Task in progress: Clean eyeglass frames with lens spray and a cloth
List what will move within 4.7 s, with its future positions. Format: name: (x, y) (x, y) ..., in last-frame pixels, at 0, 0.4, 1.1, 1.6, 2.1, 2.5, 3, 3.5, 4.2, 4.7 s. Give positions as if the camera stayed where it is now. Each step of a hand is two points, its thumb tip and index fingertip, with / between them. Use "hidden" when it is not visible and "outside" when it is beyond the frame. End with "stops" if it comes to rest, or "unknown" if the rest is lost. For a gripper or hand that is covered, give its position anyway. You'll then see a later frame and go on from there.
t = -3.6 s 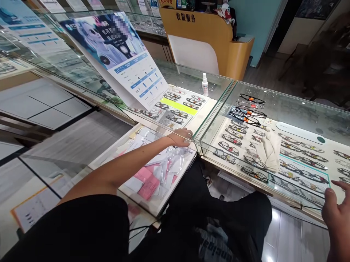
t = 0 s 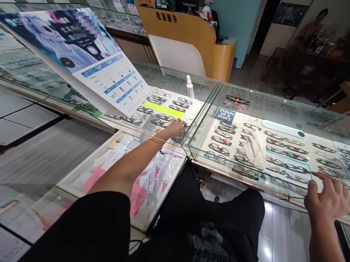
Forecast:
black and orange-red eyeglass frames: (237, 102) (237, 102) (237, 102) (237, 102) (237, 102) (237, 102) (238, 103) (236, 102) (164, 190) (181, 127)
left hand: (182, 133)/(183, 134) (184, 134)/(181, 135) (187, 126)/(190, 124) (188, 126)/(190, 126) (171, 163)/(168, 162) (222, 131)/(219, 130) (234, 106)/(232, 106) (234, 111)/(231, 105) (155, 183)/(157, 185) (179, 131)/(179, 132)

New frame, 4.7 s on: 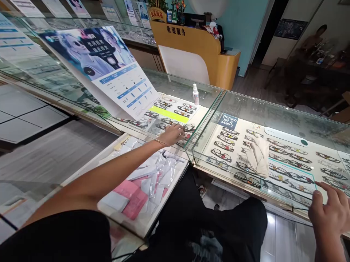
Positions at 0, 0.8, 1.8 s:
black and orange-red eyeglass frames: (185, 132) (195, 119) (199, 116)
left hand: (182, 135)/(183, 137) (196, 127)/(196, 128) (200, 119)/(202, 117)
right hand: (317, 188)/(316, 180) (320, 193)/(319, 183) (321, 194)/(319, 183)

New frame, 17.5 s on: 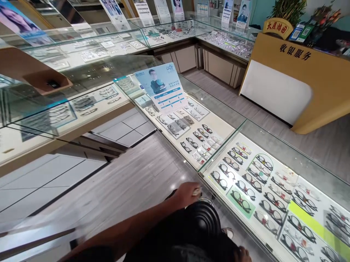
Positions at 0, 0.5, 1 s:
beige cleaning cloth: (197, 191) (203, 189) (211, 185)

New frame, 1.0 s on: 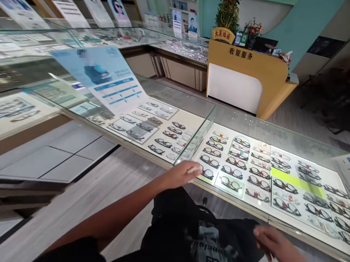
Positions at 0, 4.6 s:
beige cleaning cloth: (192, 170) (205, 154)
left hand: (202, 170)/(193, 177) (207, 156)/(208, 151)

